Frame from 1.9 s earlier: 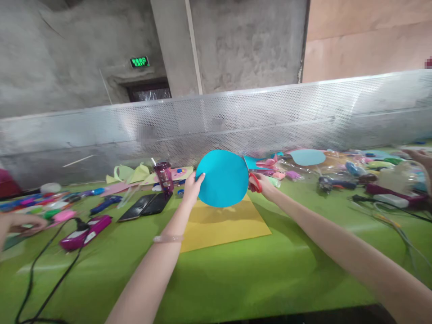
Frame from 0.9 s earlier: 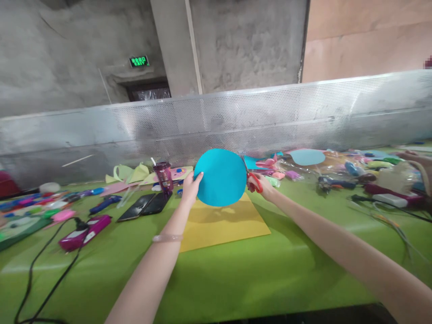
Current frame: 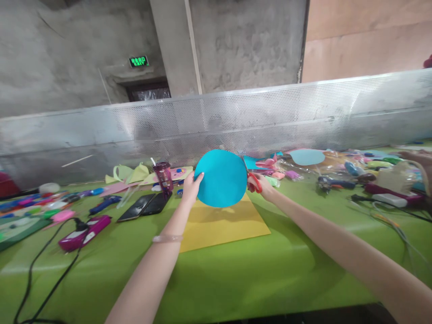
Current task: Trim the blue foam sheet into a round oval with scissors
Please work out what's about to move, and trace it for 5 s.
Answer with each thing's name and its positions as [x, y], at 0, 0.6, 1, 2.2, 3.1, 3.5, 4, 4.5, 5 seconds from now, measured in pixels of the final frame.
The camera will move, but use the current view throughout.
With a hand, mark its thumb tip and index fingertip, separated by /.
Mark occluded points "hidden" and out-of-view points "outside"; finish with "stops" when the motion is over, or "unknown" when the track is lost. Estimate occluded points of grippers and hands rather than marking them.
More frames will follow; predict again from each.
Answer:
blue foam oval: [221, 178] [221, 178] [221, 178] [218, 182] [219, 185] [219, 185] [218, 186] stops

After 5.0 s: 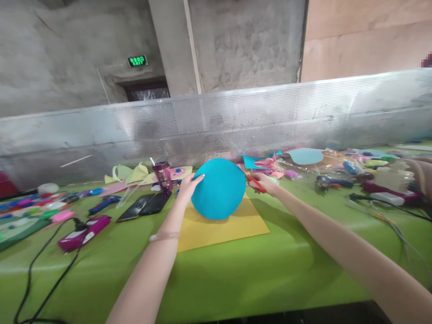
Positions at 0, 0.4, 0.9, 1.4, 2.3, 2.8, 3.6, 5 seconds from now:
blue foam oval: [219, 188] [222, 199] [226, 208] [222, 184] [220, 180] stops
red-handled scissors: [252, 179] [252, 178] [251, 179] [258, 173] [253, 177] stops
left hand: [205, 175]/[204, 174] [212, 181]/[212, 179] [218, 186]/[219, 183] [204, 174]/[204, 175] [200, 171]/[199, 177] [201, 171]/[201, 174] stops
right hand: [248, 185]/[249, 185] [245, 179]/[249, 182] [242, 182]/[244, 181] [250, 171]/[253, 174] [251, 182]/[250, 181] stops

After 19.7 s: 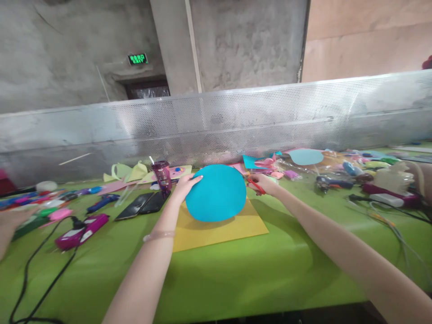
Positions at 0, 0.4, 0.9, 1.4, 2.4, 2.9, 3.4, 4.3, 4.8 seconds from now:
blue foam oval: [216, 193] [217, 196] [217, 196] [217, 195] [216, 195] [216, 196] [217, 198] [218, 203] [223, 207]
left hand: [202, 176]/[203, 175] [205, 178]/[205, 179] [204, 178]/[205, 178] [204, 177]/[205, 177] [204, 177]/[204, 177] [205, 178]/[205, 178] [206, 178]/[206, 179] [209, 181]/[209, 181] [215, 186]/[216, 181]
right hand: [248, 186]/[252, 186] [250, 187]/[252, 185] [251, 188]/[253, 186] [250, 187]/[254, 186] [250, 187]/[254, 186] [250, 187]/[253, 186] [250, 188]/[253, 189] [245, 184]/[250, 187] [239, 189]/[244, 187]

